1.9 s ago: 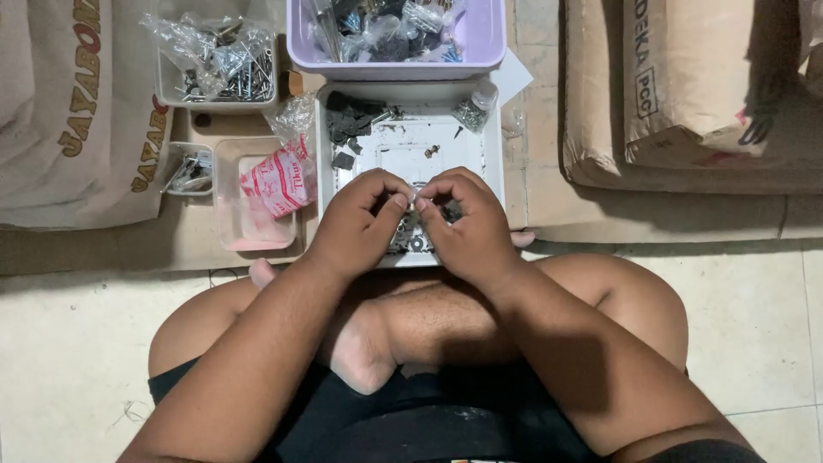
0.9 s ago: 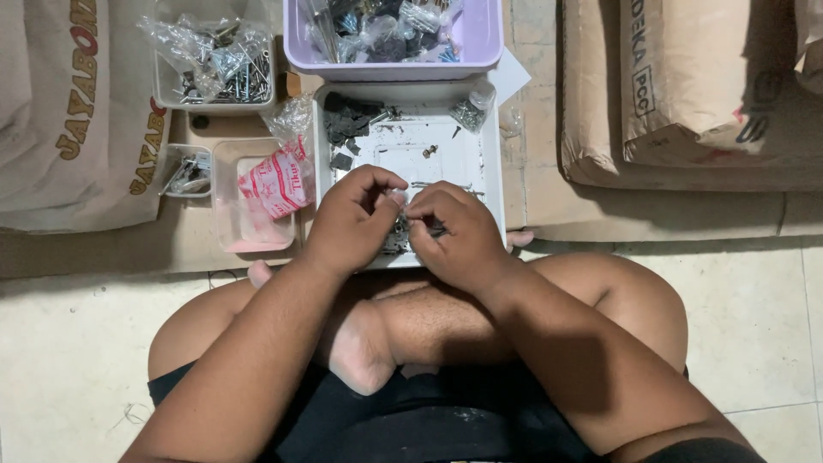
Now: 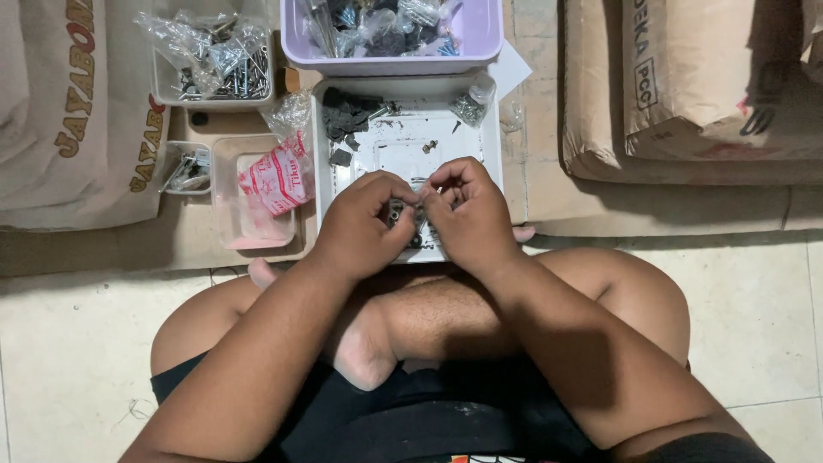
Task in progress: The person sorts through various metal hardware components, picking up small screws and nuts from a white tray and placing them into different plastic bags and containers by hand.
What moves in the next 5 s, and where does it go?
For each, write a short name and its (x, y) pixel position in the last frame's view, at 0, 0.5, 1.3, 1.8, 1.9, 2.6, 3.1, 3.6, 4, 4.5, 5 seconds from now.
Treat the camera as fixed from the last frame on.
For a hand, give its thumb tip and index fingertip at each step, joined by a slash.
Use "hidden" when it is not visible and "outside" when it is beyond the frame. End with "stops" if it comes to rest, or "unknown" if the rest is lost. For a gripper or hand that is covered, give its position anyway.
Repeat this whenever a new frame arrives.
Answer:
small clear plastic bag of screws: (418, 198) (402, 203) (415, 202) (411, 201) (412, 202) (414, 198) (413, 201) (411, 195) stops
left hand: (407, 207)/(414, 201) (394, 205)/(395, 193) (403, 198)/(411, 190) (400, 194)/(406, 183) (400, 192)/(409, 181) (404, 193)/(407, 190) (399, 190)/(401, 189) (403, 191)/(404, 188) (401, 186)/(404, 187) (398, 184)/(398, 184) (406, 189)/(411, 177)
right hand: (430, 193)/(437, 181) (412, 202)/(405, 188) (424, 196)/(421, 178) (417, 208)/(412, 193) (421, 203)/(414, 191) (424, 201)/(421, 188) (421, 205)/(416, 198) (421, 200)/(416, 186) (420, 196)/(417, 188) (420, 197)/(417, 191) (423, 191)/(420, 179)

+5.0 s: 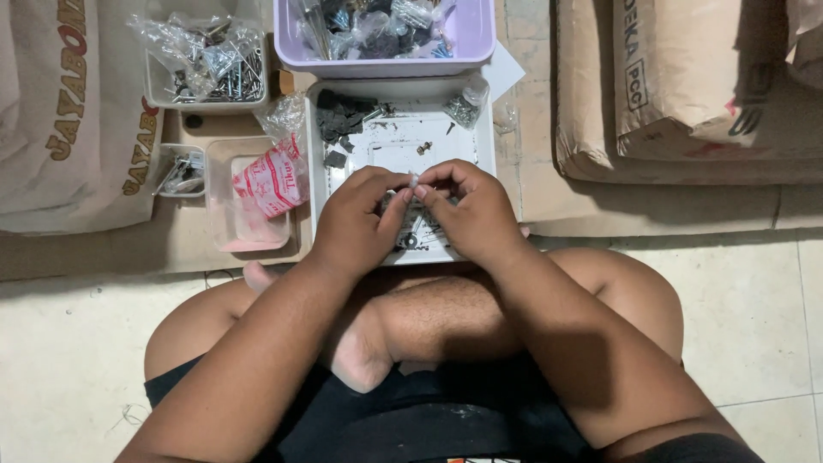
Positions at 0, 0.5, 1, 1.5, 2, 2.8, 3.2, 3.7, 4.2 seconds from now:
left hand: (405, 191)/(410, 180) (400, 197)/(408, 190) (407, 204)/(411, 200) (394, 190)/(405, 193) (402, 199)/(407, 196) (392, 197)/(398, 202) (391, 197)/(397, 201) (396, 197)/(403, 176) (394, 199)/(396, 198)
right hand: (421, 193)/(419, 182) (422, 192)/(415, 185) (431, 195)/(423, 193) (428, 194)/(419, 189) (427, 198)/(417, 194) (412, 214)/(409, 198) (418, 215)/(415, 197) (422, 207)/(420, 196) (413, 215)/(414, 190)

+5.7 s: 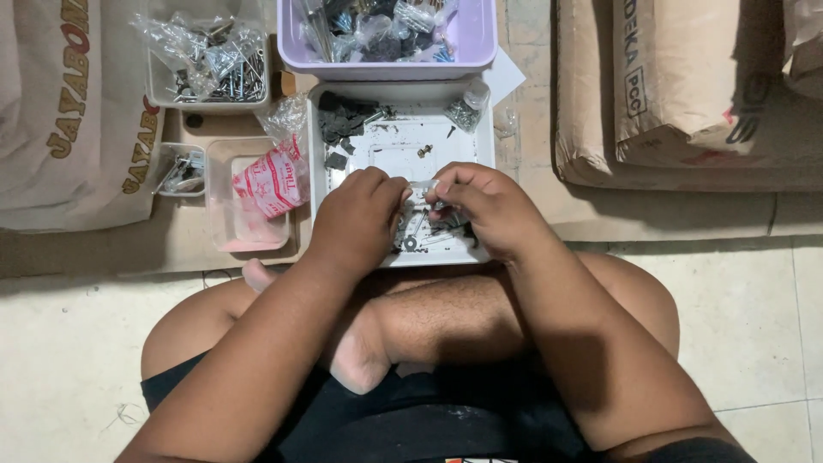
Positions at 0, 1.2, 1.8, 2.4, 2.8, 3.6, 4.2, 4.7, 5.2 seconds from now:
small clear plastic bag of screws: (419, 197) (428, 205) (422, 222) (416, 203) (410, 205) (411, 208) (410, 203) (417, 207) (409, 202)
left hand: (398, 195)/(402, 186) (416, 214)/(424, 193) (404, 236)/(408, 216) (396, 203)/(400, 196) (397, 199)/(398, 195) (394, 200)/(410, 190) (397, 197)/(404, 184) (403, 203)/(410, 194) (399, 194)/(403, 182)
right hand: (444, 190)/(440, 201) (426, 211)/(422, 210) (417, 237)/(421, 232) (413, 209)/(408, 198) (418, 197)/(409, 186) (416, 201)/(411, 192) (416, 199)/(410, 189) (424, 195)/(427, 178) (412, 197)/(409, 184)

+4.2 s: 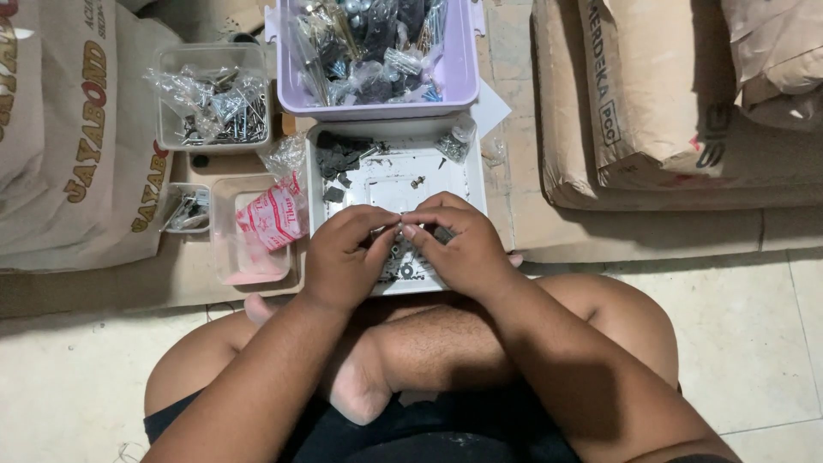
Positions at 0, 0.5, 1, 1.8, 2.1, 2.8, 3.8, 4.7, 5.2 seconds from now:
left hand: (390, 229)/(396, 216) (396, 234)/(403, 225) (392, 226)/(395, 215) (393, 222)/(399, 216) (391, 223)/(398, 217) (393, 225)/(395, 218) (387, 221)/(390, 220) (375, 212)/(375, 210) (386, 221)/(392, 214)
right hand: (408, 231)/(402, 221) (416, 226)/(419, 210) (404, 229)/(401, 216) (412, 234)/(409, 223) (403, 238)/(403, 224) (421, 234)/(415, 226) (410, 237)/(403, 222) (428, 230)/(419, 209) (424, 236)/(423, 214)

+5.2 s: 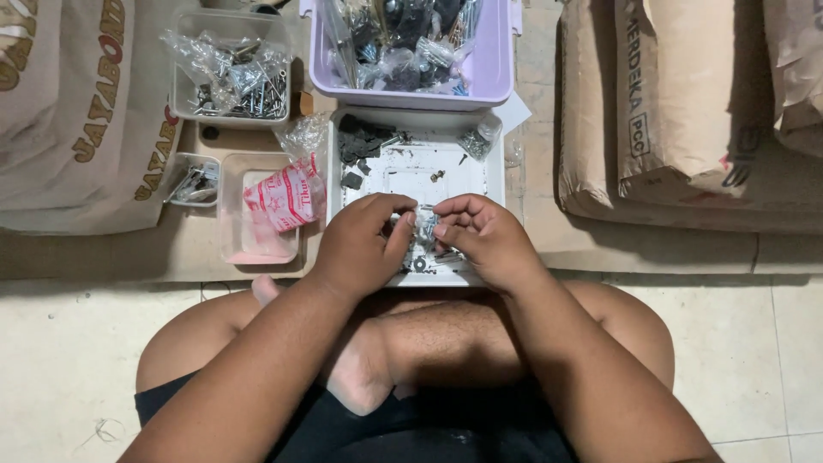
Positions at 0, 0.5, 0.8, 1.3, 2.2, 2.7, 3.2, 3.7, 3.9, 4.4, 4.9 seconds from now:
small clear plastic bag of screws: (424, 225) (428, 212) (419, 117) (398, 76) hidden hidden hidden hidden hidden hidden hidden
small silver metal fastener: hidden hidden hidden hidden hidden hidden hidden (382, 251) (370, 235) hidden hidden
left hand: (406, 213)/(411, 207) (422, 226)/(422, 194) (406, 137)/(420, 90) (376, 137)/(388, 89) (357, 232)/(348, 214) (358, 239)/(345, 226) (360, 247)/(350, 228) (368, 257)/(366, 253) (357, 243)/(357, 238) (211, 181)/(200, 166) (198, 174)/(202, 169)
right hand: (439, 232)/(438, 210) (434, 219)/(435, 197) (423, 132)/(425, 109) (432, 109)/(423, 81) (464, 246)/(464, 217) (458, 240)/(465, 237) (454, 228)/(461, 226) (401, 253)/(403, 244) (384, 241)/(385, 234) (259, 185)/(242, 179) (202, 167)/(190, 151)

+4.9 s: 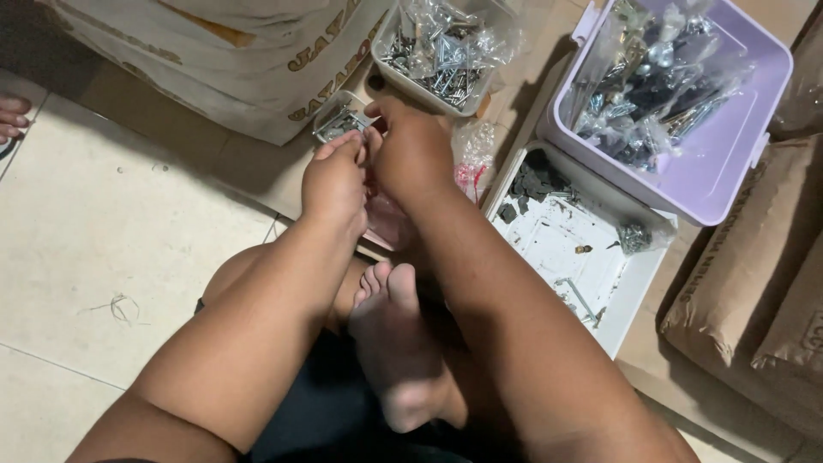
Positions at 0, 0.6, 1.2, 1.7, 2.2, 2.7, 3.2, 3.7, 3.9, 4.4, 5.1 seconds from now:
left hand: (354, 137)/(354, 131) (352, 146)/(342, 142) (520, 311)/(513, 278) (522, 325)/(503, 289) (497, 265)/(506, 256) (492, 252)/(502, 249) (496, 250)/(502, 246) (498, 249)/(501, 246) (499, 249)/(503, 246) (496, 249)/(501, 247) (501, 248)/(507, 242)
right hand: (372, 137)/(368, 116) (454, 161)/(451, 133) (589, 310)/(586, 287) (586, 314)/(581, 292) (621, 314)/(621, 302) (578, 312)/(582, 314) (588, 312)/(586, 304) (588, 318)/(583, 301) (588, 317)/(583, 301) (586, 313)/(581, 297) (586, 309)/(581, 293)

